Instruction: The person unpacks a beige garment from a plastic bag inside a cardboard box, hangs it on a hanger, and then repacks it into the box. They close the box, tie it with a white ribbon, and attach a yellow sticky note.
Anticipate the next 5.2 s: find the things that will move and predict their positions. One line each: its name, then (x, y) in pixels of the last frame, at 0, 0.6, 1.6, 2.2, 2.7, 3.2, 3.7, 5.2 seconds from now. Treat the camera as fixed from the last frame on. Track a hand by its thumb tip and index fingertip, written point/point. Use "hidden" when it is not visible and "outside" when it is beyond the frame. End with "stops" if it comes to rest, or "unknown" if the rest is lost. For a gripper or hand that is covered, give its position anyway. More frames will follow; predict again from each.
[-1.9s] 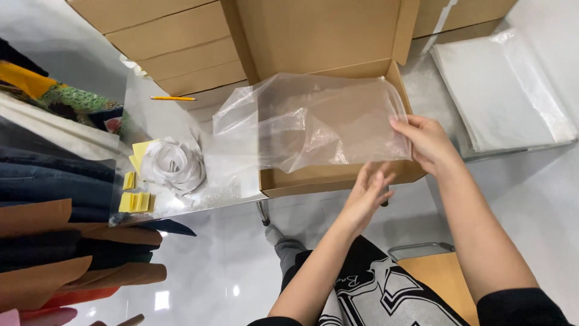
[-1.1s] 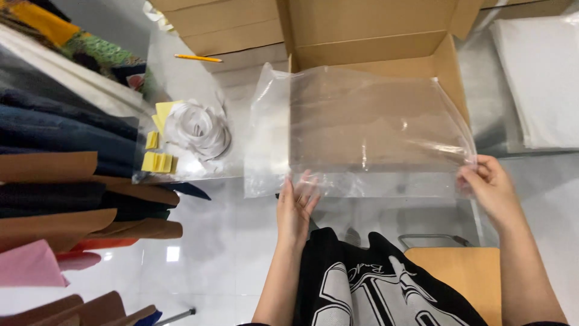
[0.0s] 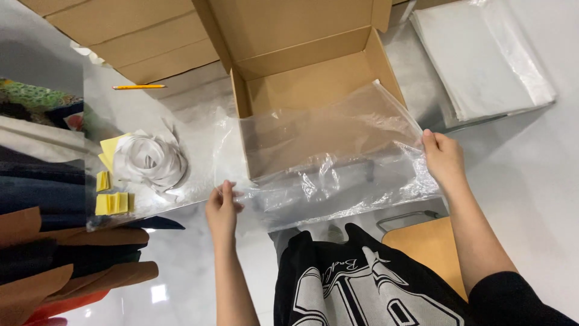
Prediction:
clear plastic zip bag: (327, 161) (335, 163) (339, 153) (341, 158) (344, 162) (327, 161) (316, 164) (318, 135)
left hand: (226, 181)/(233, 185) (227, 192)/(235, 191) (226, 178)/(231, 173) (220, 175)/(228, 175) (218, 179)/(224, 174) (261, 144)/(257, 138) (326, 128)/(324, 130) (231, 163)/(212, 151)
right hand: (425, 131)/(421, 144) (446, 148)/(434, 154) (430, 134)/(427, 129) (432, 118)/(437, 103) (444, 105)/(438, 110) (373, 118)/(372, 125) (331, 121)/(329, 123) (353, 63)/(358, 70)

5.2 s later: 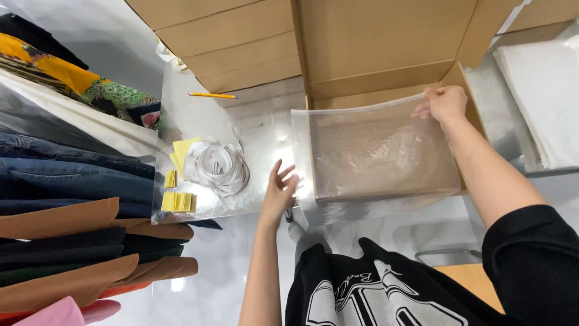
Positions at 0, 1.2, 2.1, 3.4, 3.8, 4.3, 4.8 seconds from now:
clear plastic zip bag: (375, 156) (384, 193) (390, 123) (327, 150) (332, 140) (509, 117) outside
left hand: (300, 176)/(279, 161) (312, 214)/(315, 205) (267, 122)/(271, 111) (275, 158)/(270, 161) (266, 147)/(274, 156) (438, 93)/(432, 103) (547, 17)/(523, 33)
right hand: (425, 89)/(427, 96) (471, 192)/(467, 196) (510, 70)/(500, 81) (380, 128)/(381, 128) (396, 130)/(399, 117) outside outside

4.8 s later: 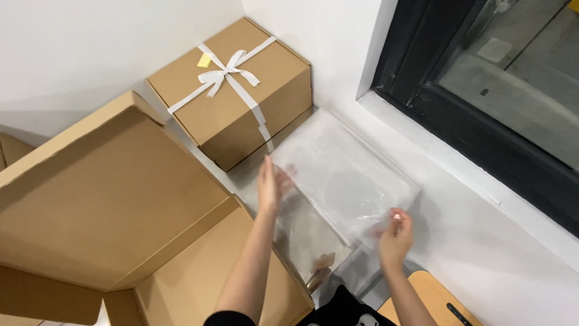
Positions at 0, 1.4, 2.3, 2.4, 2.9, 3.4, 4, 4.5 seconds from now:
left hand: (266, 158)/(271, 158) (303, 184)/(289, 180) (335, 153)/(332, 138) (330, 153)/(324, 139) (321, 151)/(320, 140) (322, 152)/(322, 139) (325, 150)/(320, 136) (294, 170)/(272, 160)
right hand: (395, 219)/(393, 211) (352, 178)/(349, 162) (351, 183)/(352, 163) (351, 183)/(351, 163) (324, 164)/(329, 143) (330, 214)/(342, 174) (349, 244)/(355, 191) (352, 228)/(359, 197)

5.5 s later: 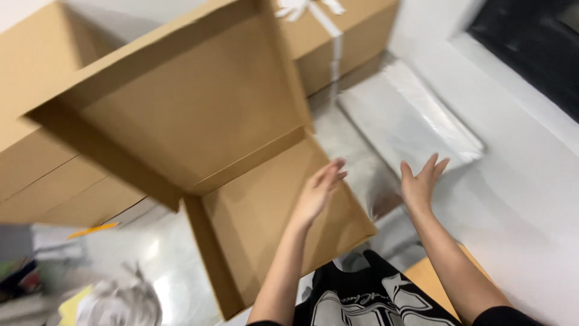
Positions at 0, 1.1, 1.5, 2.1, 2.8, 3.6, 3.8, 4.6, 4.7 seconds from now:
plain cardboard box: (231, 163) (278, 189) (281, 206) (274, 206) (280, 213) (265, 195) (265, 186) (261, 185) (260, 187)
left hand: (334, 166)/(341, 160) (202, 275)/(201, 259) (184, 288)/(189, 271) (218, 276)/(192, 260) (159, 319)/(190, 287) (126, 293)/(110, 279) (128, 276)/(116, 266) (124, 278)/(111, 268) (121, 282)/(107, 265)
right hand: (402, 164)/(437, 157) (348, 180)/(343, 166) (376, 260)/(369, 255) (338, 224)/(350, 202) (390, 229)/(362, 221) (343, 208)/(369, 189) (342, 195)/(365, 173) (338, 200)/(354, 170) (338, 202)/(352, 173)

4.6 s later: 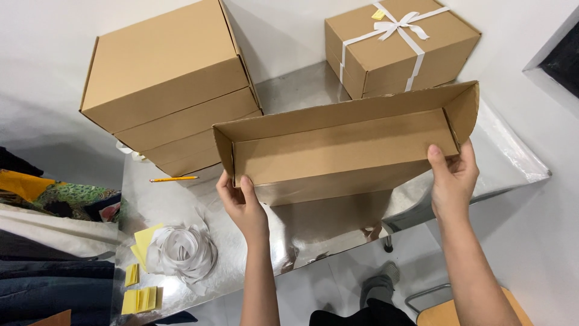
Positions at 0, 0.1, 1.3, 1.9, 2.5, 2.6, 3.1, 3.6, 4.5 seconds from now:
plain cardboard box: (344, 149) (344, 150) (345, 153) (346, 163) (381, 133) (380, 121) (250, 95) (172, 67) (162, 26)
left hand: (243, 180)/(232, 173) (244, 180)/(231, 169) (234, 154)/(215, 128) (247, 176)/(234, 153) (240, 165)/(234, 150) (236, 170)/(226, 159) (131, 204)/(113, 205) (93, 137)/(55, 144) (175, 99)/(159, 79)
right hand: (432, 145)/(446, 128) (433, 145)/(445, 129) (452, 123)/(480, 83) (459, 141)/(458, 122) (516, 144)/(523, 115) (517, 145)/(533, 112) (358, 135)/(398, 85) (254, 89)/(284, 52) (229, 80)/(219, 56)

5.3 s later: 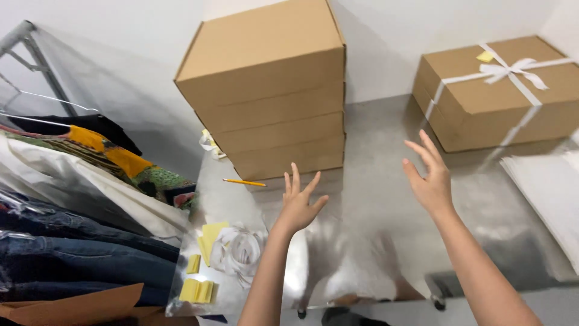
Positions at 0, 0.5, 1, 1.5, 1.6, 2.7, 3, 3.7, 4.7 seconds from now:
cardboard box with white ribbon: (502, 83) (502, 83) (502, 83) (502, 83) (502, 83) (502, 85) (503, 85) (470, 187) (373, 239)
left hand: (327, 199)/(319, 175) (445, 226)/(435, 200) (519, 168)/(505, 153) (504, 137)/(486, 132) (493, 134)/(475, 131) (479, 130)/(470, 128) (469, 140)/(459, 137) (416, 205)/(384, 192) (302, 273)/(297, 259)
right hand: (406, 161)/(406, 142) (533, 215)/(536, 195) outside (550, 121)/(544, 132) (542, 114)/(534, 131) (569, 84)/(558, 109) (559, 90)/(548, 110) (541, 218)/(530, 227) (420, 254)/(421, 277)

